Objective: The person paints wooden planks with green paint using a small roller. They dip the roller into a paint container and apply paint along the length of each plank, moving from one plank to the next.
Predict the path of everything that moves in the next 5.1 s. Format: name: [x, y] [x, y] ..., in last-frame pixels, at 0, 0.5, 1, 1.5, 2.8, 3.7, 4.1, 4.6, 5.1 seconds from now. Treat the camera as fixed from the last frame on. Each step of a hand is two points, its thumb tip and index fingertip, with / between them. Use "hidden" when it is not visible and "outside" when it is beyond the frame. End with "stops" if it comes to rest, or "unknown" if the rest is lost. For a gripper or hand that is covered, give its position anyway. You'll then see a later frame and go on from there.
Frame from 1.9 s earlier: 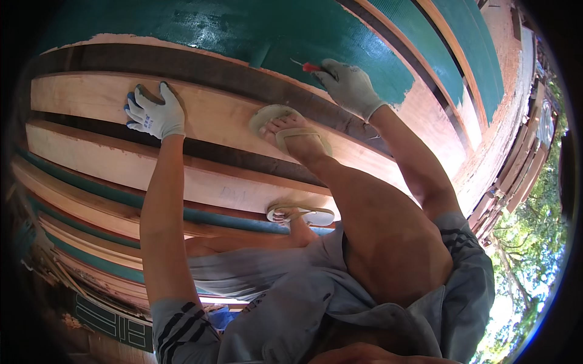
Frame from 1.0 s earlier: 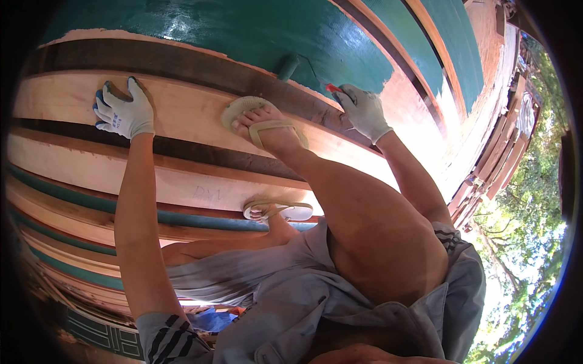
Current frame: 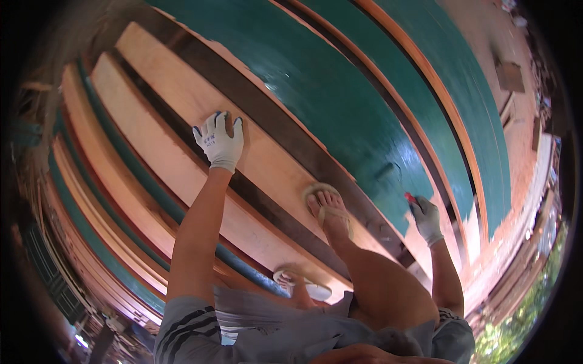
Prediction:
small paint roller with red handle: [406, 195] [240, 30] [255, 55] [280, 60] outside [200, 21] [175, 0] [191, 8] [241, 35]
left hand: [238, 122]/[224, 114] [178, 136]/[162, 130] [182, 135]/[166, 127] [185, 137]/[169, 128] [191, 142]/[175, 132] stops
right hand: [412, 202]/[412, 205] [248, 35]/[258, 39] [261, 62]/[271, 62] [288, 69]/[295, 71] [183, 2]/[190, 5] [204, 21]/[213, 23] [179, 2]/[188, 4] [198, 9]/[208, 11] [244, 36]/[251, 35]

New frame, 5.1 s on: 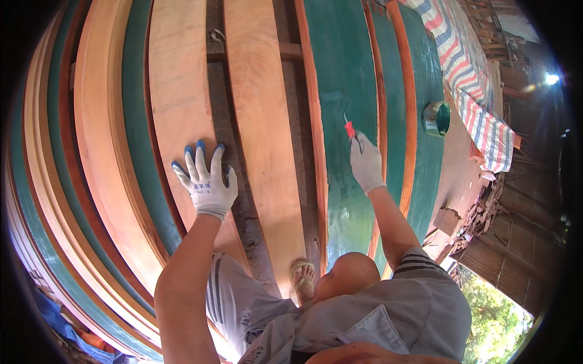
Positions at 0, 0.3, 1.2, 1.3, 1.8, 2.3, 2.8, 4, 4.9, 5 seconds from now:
small paint roller with red handle: [348, 125] [340, 93] [341, 111] [349, 141] [349, 194] [342, 236] [340, 251] [356, 229] outside outside
right hand: [353, 134]/[352, 132] [342, 107]/[344, 106] [345, 125]/[345, 126] [354, 151]/[354, 147] [351, 206]/[354, 196] [345, 245]/[347, 236] [341, 260]/[345, 252] [353, 241]/[354, 243] [313, 8]/[314, 6] outside

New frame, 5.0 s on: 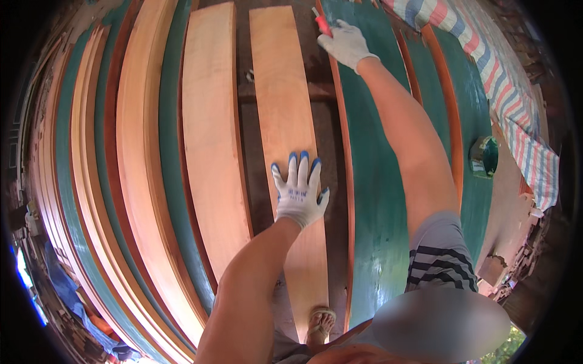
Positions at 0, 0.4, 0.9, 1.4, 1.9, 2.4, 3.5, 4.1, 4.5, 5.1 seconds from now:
small paint roller with red handle: [320, 18] [322, 72] [406, 31] [391, 18] [395, 61] [395, 42] [413, 86] [414, 138] [409, 185] [413, 205]
right hand: [320, 35]/[329, 33] [335, 88]/[341, 81] [408, 42]/[412, 44] [390, 24]/[388, 30] [399, 69]/[395, 78] [400, 49]/[394, 58] [416, 101]/[413, 105] [416, 153]/[410, 160] [410, 199]/[403, 207] [411, 221]/[407, 225]

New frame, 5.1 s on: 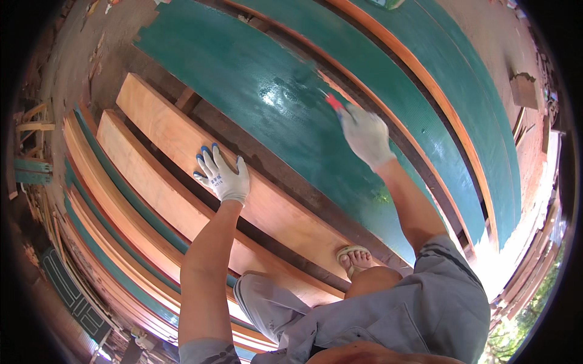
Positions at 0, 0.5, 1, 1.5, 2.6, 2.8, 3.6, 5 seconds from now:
small paint roller with red handle: [330, 98] [305, 78] [349, 121] [323, 97] [374, 144] [361, 125] [391, 158] [420, 186]
left hand: [238, 159]/[213, 146] [237, 158]/[210, 145] [234, 156]/[210, 144] [233, 159]/[210, 147] [292, 190]/[268, 178] [293, 193]/[274, 180] [290, 195]/[273, 183] [293, 184]/[274, 174]
right hand: [341, 114]/[347, 119] [320, 88]/[324, 97] [363, 136]/[365, 144] [338, 109]/[342, 116] [387, 157]/[389, 164] [375, 137]/[378, 146] [402, 171]/[403, 179] [432, 197]/[427, 197]

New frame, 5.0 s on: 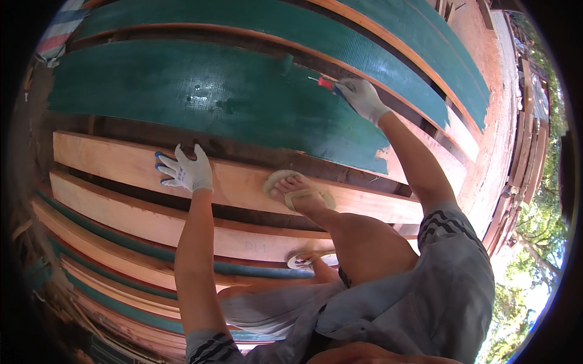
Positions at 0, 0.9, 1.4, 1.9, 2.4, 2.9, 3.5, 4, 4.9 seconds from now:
small paint roller with red handle: [321, 81] [365, 112] [380, 120] [382, 113] [378, 110] [383, 112] [333, 137] [362, 154] [360, 154]
left hand: [196, 146]/[177, 146] [203, 213]/[197, 213] stops
right hand: [340, 85]/[338, 90] [377, 117]/[377, 123] [389, 125]/[390, 132] [389, 117]/[391, 125] [388, 113]/[391, 121] [393, 116]/[398, 124] [345, 142]/[339, 150] [369, 156]/[374, 167] [370, 155]/[374, 166]

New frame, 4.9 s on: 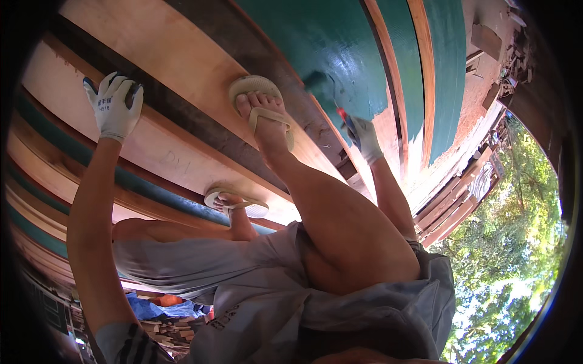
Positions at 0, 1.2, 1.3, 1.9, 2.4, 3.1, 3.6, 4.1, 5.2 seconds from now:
small paint roller with red handle: [341, 111] [364, 125] [367, 139] [370, 115] [385, 90] [391, 123] [361, 140] [354, 133] [339, 131]
right hand: [350, 118]/[348, 130] [370, 130]/[365, 143] [371, 142]/[368, 154] [376, 121]/[369, 135] [388, 94]/[381, 104] [392, 123]/[387, 130] [364, 143]/[363, 157] [357, 135]/[356, 151] [344, 135]/[344, 149]

